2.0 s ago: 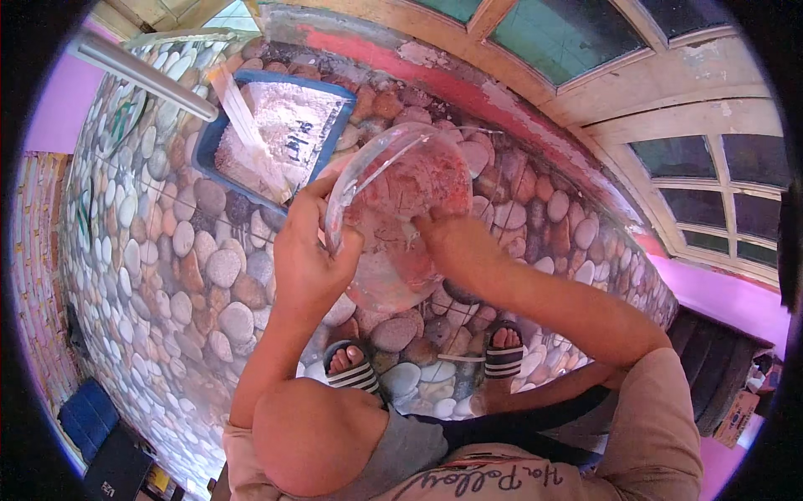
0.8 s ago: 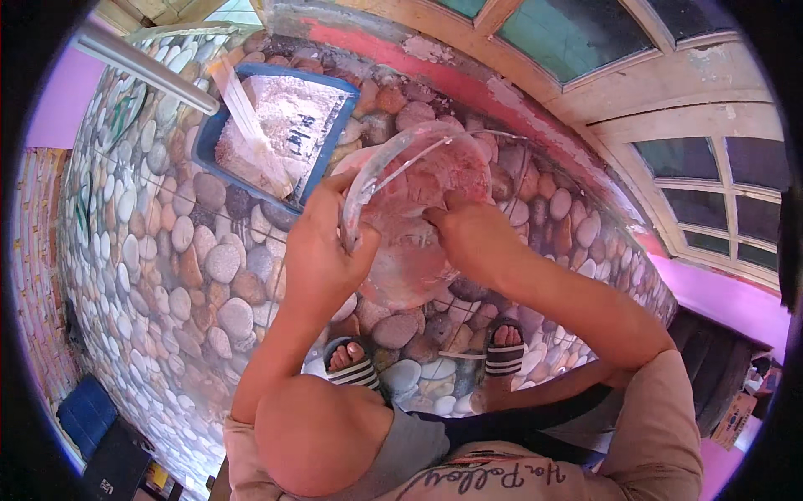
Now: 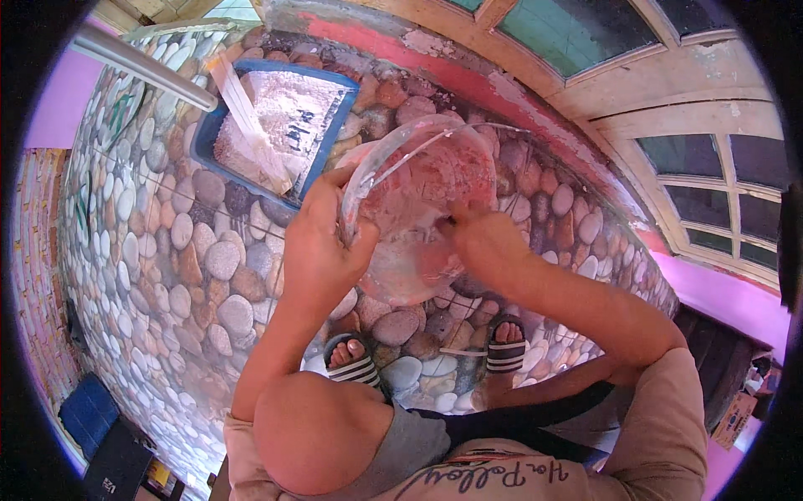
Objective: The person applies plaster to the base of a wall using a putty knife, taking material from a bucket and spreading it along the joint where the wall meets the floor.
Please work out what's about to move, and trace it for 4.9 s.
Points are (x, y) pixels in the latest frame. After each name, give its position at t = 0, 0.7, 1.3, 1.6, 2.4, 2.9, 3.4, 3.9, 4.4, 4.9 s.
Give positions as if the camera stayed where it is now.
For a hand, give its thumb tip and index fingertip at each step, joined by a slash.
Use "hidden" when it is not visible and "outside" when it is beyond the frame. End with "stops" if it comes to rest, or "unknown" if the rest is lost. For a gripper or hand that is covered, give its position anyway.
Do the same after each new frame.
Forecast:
plaster-stained bucket: (417, 210) (421, 208) (417, 210) (415, 210) (421, 211) (416, 210) (396, 206) (388, 213) (400, 221) (382, 218)
putty knife with black handle: (442, 222) (438, 228) (449, 202) (441, 207) (434, 225) (447, 219) (462, 215) (468, 210) (438, 223) (478, 236)
left hand: (363, 219)/(351, 175) (369, 218)/(357, 174) (367, 220)/(355, 175) (365, 219)/(353, 175) (368, 220)/(357, 176) (355, 221)/(345, 181) (324, 219)/(315, 190) (311, 230)/(303, 211) (338, 232)/(325, 210) (309, 234)/(302, 211)
right hand: (458, 248)/(441, 229) (469, 252)/(452, 231) (470, 227)/(453, 207) (466, 234)/(453, 216) (463, 243)/(449, 222) (480, 243)/(467, 222) (502, 225)/(488, 226) (514, 220)/(501, 217) (478, 246)/(465, 226) (530, 233)/(512, 234)

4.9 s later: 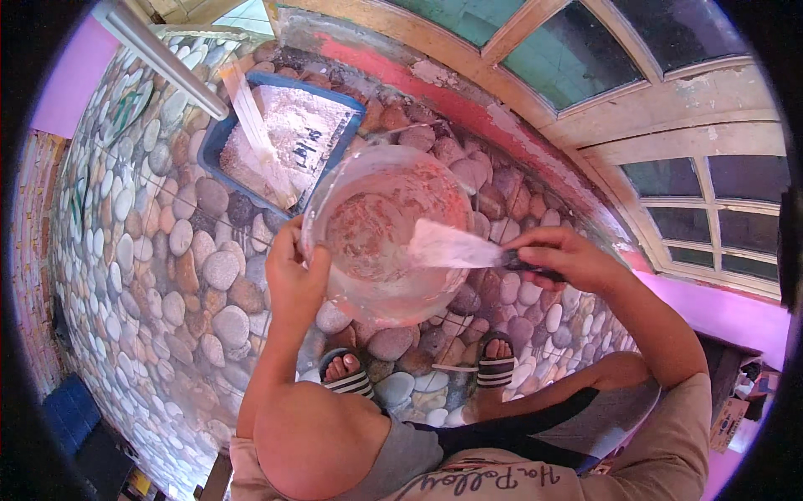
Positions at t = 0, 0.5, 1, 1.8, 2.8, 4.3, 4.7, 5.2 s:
plaster-stained bucket: (388, 234) (373, 247) (373, 249) (377, 248) (380, 248) (386, 249) stops
putty knife with black handle: (477, 253) (509, 151) (491, 124) (503, 136) (495, 128) (502, 136) (475, 121) (477, 116)
left hand: (318, 246)/(312, 224) (294, 260)/(290, 248) (295, 264)/(292, 254) (300, 261)/(296, 258) (303, 262)/(300, 250) (310, 259)/(307, 254) (313, 261)/(310, 252) (312, 260)/(309, 247)
right hand: (524, 251)/(508, 252) (545, 179)/(538, 171) (509, 150)/(517, 137) (514, 162)/(523, 153) (503, 156)/(513, 146) (512, 159)/(521, 154) (487, 149)/(495, 150) (488, 136)/(496, 138)

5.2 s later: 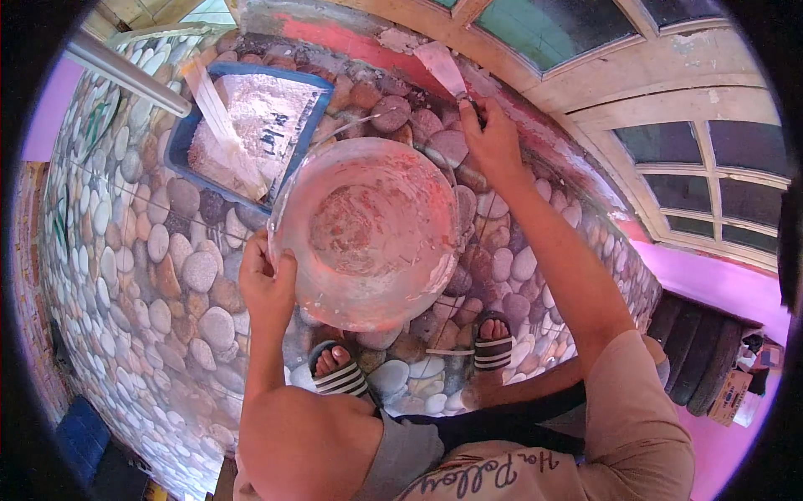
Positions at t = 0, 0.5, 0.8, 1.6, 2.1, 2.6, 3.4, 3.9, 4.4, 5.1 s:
putty knife with black handle: (453, 84) (460, 87) (480, 102) (445, 77) (445, 76) (477, 99) (476, 111) (492, 111) (499, 110) (492, 106)
right hand: (466, 105)/(476, 107) (474, 111)/(486, 116) (487, 123)/(498, 130) (456, 97)/(468, 109) (455, 95)/(471, 107) (478, 124)/(489, 134) (477, 139)/(491, 138) (500, 135)/(511, 130) (512, 131)/(521, 123) (500, 125)/(509, 121)

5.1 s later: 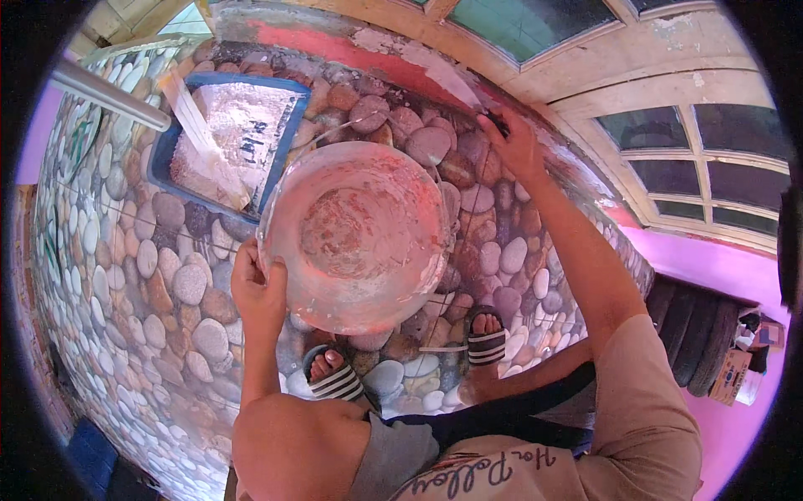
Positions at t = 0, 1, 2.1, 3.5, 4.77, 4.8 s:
plaster-stained bucket: (354, 237) (357, 237) (358, 236) (360, 237) (340, 253) (341, 253)
putty knife with black handle: (472, 100) (478, 104) (501, 120) (464, 101) stops
left hand: (276, 257)/(273, 256) (279, 259)/(276, 253) (282, 255)/(278, 246) (281, 260)/(277, 255) (262, 276)/(258, 272) (263, 277)/(259, 270)
right hand: (481, 119)/(489, 114) (489, 128)/(498, 122) (511, 144)/(518, 136) (465, 123)/(461, 141) (464, 109)/(448, 125) (464, 110)/(449, 125)

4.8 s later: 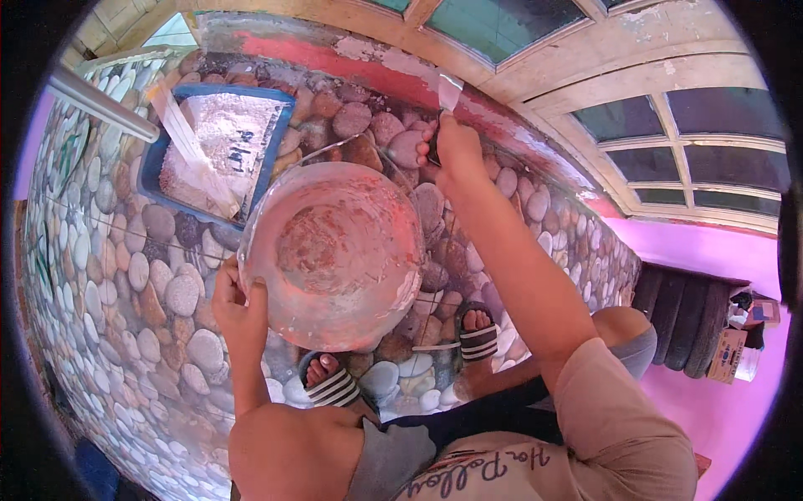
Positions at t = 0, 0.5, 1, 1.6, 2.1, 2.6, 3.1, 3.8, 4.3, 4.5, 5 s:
plaster-stained bucket: (331, 256) (333, 255) (332, 255) (333, 255) (331, 257) (334, 255) (332, 255) (307, 269) stops
putty knife with black handle: (447, 105) (458, 113) (441, 103) (451, 109) (475, 124) (466, 118) (433, 98) (386, 86) (391, 77) (434, 99) (448, 116)
left hand: (256, 283)/(251, 276) (257, 281)/(253, 273) (257, 279)/(253, 271) (259, 282)/(255, 277) (258, 281)/(254, 276) (260, 274)/(254, 258) (259, 283)/(254, 277) (235, 300)/(229, 302) stops
right hand: (443, 112)/(429, 128) (451, 124)/(438, 138) (443, 115)/(425, 136) (445, 116)/(429, 136) (465, 131)/(449, 148) (463, 129)/(447, 144) (434, 109)/(413, 133) (387, 101)/(379, 120) (393, 93)/(383, 117) (430, 107)/(415, 129) (438, 132)/(424, 148)

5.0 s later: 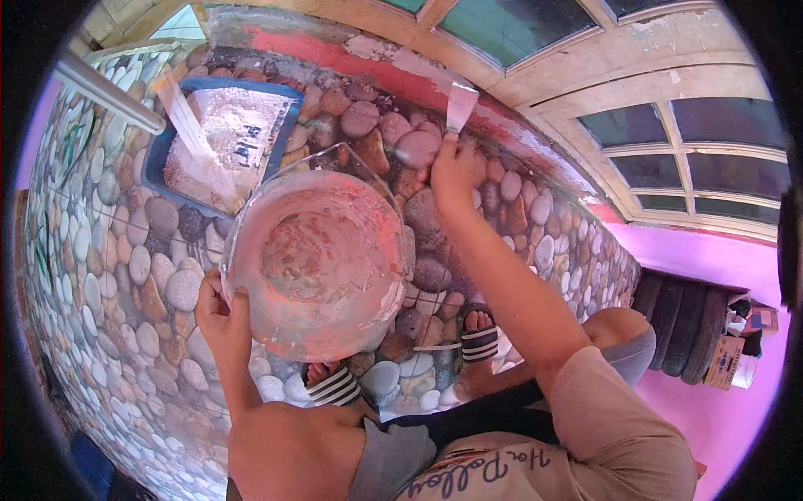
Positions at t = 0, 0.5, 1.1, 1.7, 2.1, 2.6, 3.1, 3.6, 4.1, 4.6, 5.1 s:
putty knife with black handle: (457, 116) (388, 70) (419, 77) (421, 81) (405, 96) (411, 70) (396, 72) (409, 82) (433, 102) (421, 88) (423, 95)
right hand: (446, 132)/(431, 148) (413, 98)/(427, 95) (436, 91)/(448, 89) (442, 100)/(456, 101) (441, 117)/(450, 111) (442, 94)/(454, 91) (428, 98)/(439, 92) (436, 109)/(448, 101) (451, 132)/(459, 130) (432, 117)/(436, 125) (429, 126)/(426, 137)

